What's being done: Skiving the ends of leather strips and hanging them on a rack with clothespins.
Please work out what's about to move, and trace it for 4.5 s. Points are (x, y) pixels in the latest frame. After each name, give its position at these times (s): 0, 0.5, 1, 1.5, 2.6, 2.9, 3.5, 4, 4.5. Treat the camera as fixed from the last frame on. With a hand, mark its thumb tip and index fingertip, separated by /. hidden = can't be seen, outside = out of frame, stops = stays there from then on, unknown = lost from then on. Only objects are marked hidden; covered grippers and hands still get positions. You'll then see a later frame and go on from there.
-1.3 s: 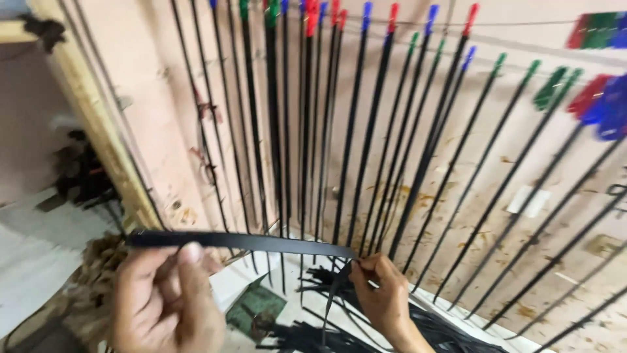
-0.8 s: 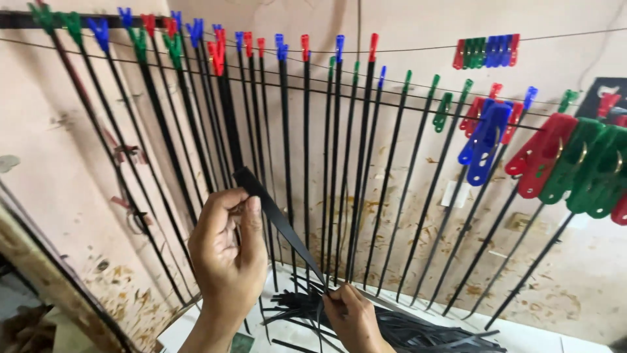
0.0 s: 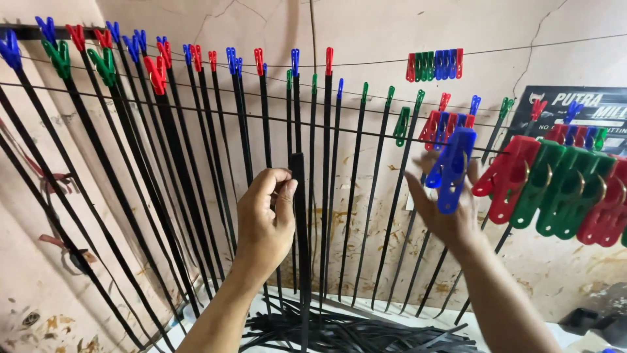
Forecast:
black leather strip: (304, 257) (312, 238) (312, 228) (311, 228) (317, 230) (312, 226) (271, 231) (247, 229) (232, 227)
green plastic clothespin: (402, 126) (384, 120) (338, 107) (335, 106) (331, 115) (325, 108) (270, 99) (232, 95) (215, 93)
left hand: (290, 182)/(293, 184) (308, 171)/(311, 171) (317, 159)/(323, 157) (322, 154)/(328, 150) (327, 145)/(332, 141) (318, 151)/(319, 138) (280, 198)/(276, 184) (258, 207)/(249, 196) (247, 222)/(235, 201)
right hand: (406, 173)/(412, 168) (383, 130)/(382, 112) (338, 91)/(334, 93) (332, 82)/(328, 79) (330, 97)/(323, 88) (328, 92)/(320, 79) (269, 86)/(263, 75) (225, 77)/(230, 80) (205, 74)/(212, 76)

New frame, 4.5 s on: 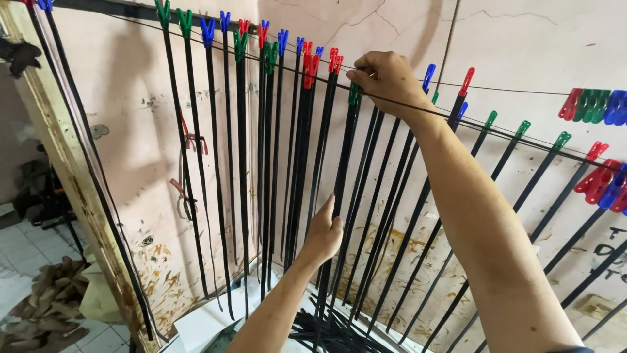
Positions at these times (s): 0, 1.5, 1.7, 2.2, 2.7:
black leather strip: (335, 216) (325, 206) (325, 209) (324, 226) (324, 226)
left hand: (339, 217)/(330, 195) (338, 247)/(328, 207) (346, 285)/(335, 243) outside outside
right hand: (349, 73)/(353, 77) (361, 122)/(368, 126) (363, 192)/(368, 202) (355, 352)/(363, 352) outside

